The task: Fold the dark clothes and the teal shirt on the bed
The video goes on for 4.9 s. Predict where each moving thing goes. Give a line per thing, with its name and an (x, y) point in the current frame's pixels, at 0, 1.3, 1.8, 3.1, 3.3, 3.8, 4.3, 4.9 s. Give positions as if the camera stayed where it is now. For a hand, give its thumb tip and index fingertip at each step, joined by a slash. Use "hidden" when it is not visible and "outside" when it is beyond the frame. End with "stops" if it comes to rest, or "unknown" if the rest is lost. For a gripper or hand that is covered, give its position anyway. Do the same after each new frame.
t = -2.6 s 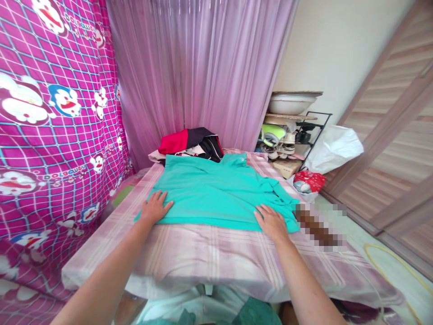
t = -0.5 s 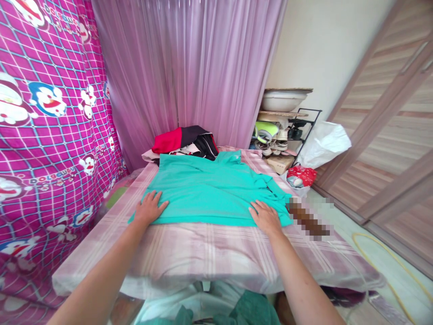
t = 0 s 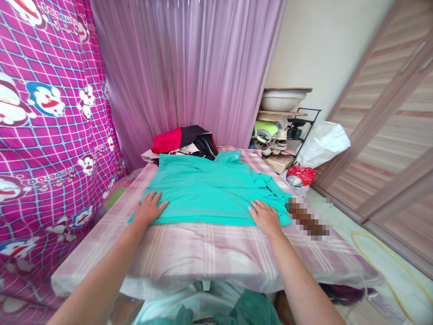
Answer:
left hand: (166, 202)/(160, 192) (165, 202)/(160, 192) (167, 198)/(162, 191) (211, 196)/(208, 187) stops

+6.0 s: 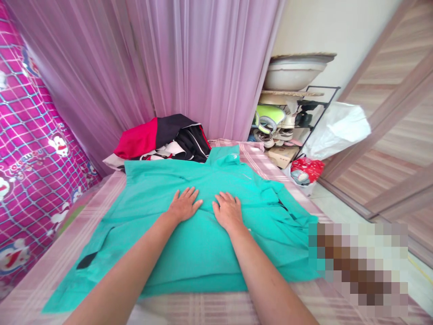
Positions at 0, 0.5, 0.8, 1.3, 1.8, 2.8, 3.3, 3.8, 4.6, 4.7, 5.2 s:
left hand: (203, 200)/(199, 191) (174, 194)/(171, 183) (164, 192)/(158, 181) (153, 188)/(144, 180) (151, 180)/(144, 168) (149, 206)/(146, 194) (150, 205)/(146, 194) (149, 205)/(146, 194) (181, 231)/(179, 212) stops
right hand: (215, 202)/(215, 196) (215, 202)/(214, 196) (215, 202)/(214, 196) (215, 202)/(214, 196) (214, 202)/(214, 196) (215, 202)/(214, 196) (216, 206)/(215, 199) (227, 231)/(226, 216) (227, 230)/(225, 214) (223, 229)/(220, 213) (218, 243)/(212, 227)

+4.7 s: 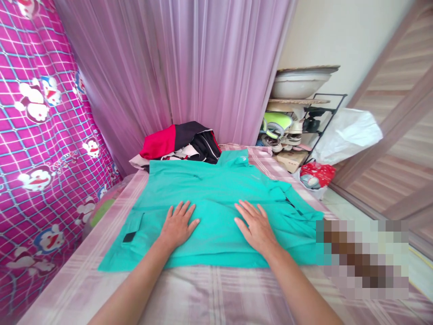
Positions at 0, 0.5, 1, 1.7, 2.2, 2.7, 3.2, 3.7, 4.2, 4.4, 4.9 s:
left hand: (199, 220)/(196, 205) (198, 221)/(196, 206) (197, 218)/(195, 205) (213, 219)/(217, 213) (202, 234)/(217, 225) (199, 245)/(211, 240) (194, 258)/(202, 245) (177, 228)/(176, 211) (178, 226)/(177, 210) (179, 226)/(177, 210) (204, 239)/(203, 224)
right hand: (235, 219)/(232, 206) (231, 231)/(225, 218) (273, 253)/(257, 226) (282, 213)/(272, 209) (289, 224)/(277, 220) (293, 231)/(285, 236) (282, 230)/(290, 245) (193, 222)/(194, 206) (252, 235)/(246, 218) (272, 235)/(265, 220) (244, 230)/(238, 213)

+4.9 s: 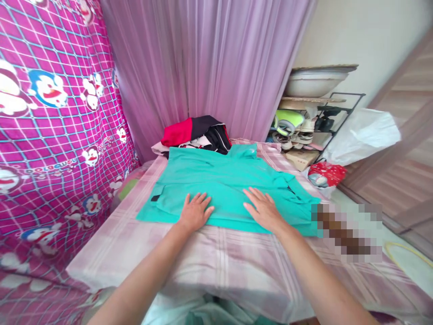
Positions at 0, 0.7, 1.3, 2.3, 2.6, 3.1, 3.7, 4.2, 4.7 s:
left hand: (213, 208)/(212, 198) (160, 198)/(158, 192) (156, 198)/(158, 194) (147, 196)/(147, 194) (143, 196)/(144, 194) (143, 194)/(144, 192) (139, 182)/(141, 180) (154, 198)/(158, 197) (156, 206)/(160, 203)
right hand: (246, 205)/(242, 193) (241, 210)/(238, 200) (241, 210)/(239, 200) (241, 209)/(238, 200) (241, 209)/(238, 200) (240, 208)/(236, 198) (146, 226)/(146, 210) (157, 228)/(155, 214) (158, 226)/(156, 211)

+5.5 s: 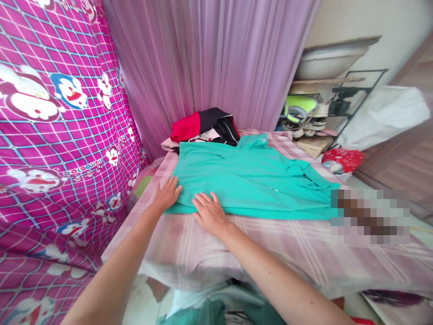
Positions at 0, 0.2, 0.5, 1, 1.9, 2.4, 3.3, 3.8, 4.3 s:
left hand: (180, 187)/(179, 178) (186, 190)/(181, 180) (187, 190)/(182, 180) (216, 177)/(213, 172) (229, 169)/(227, 169) (241, 187)/(240, 176) (241, 185)/(239, 175) (242, 186)/(239, 176) (250, 183)/(245, 175)
right hand: (193, 212)/(189, 200) (212, 203)/(211, 193) (261, 188)/(263, 183) (288, 197)/(285, 192) (310, 197)/(300, 196) (268, 180)/(260, 173) (303, 190)/(303, 195) (275, 180)/(270, 174) (295, 209)/(295, 198)

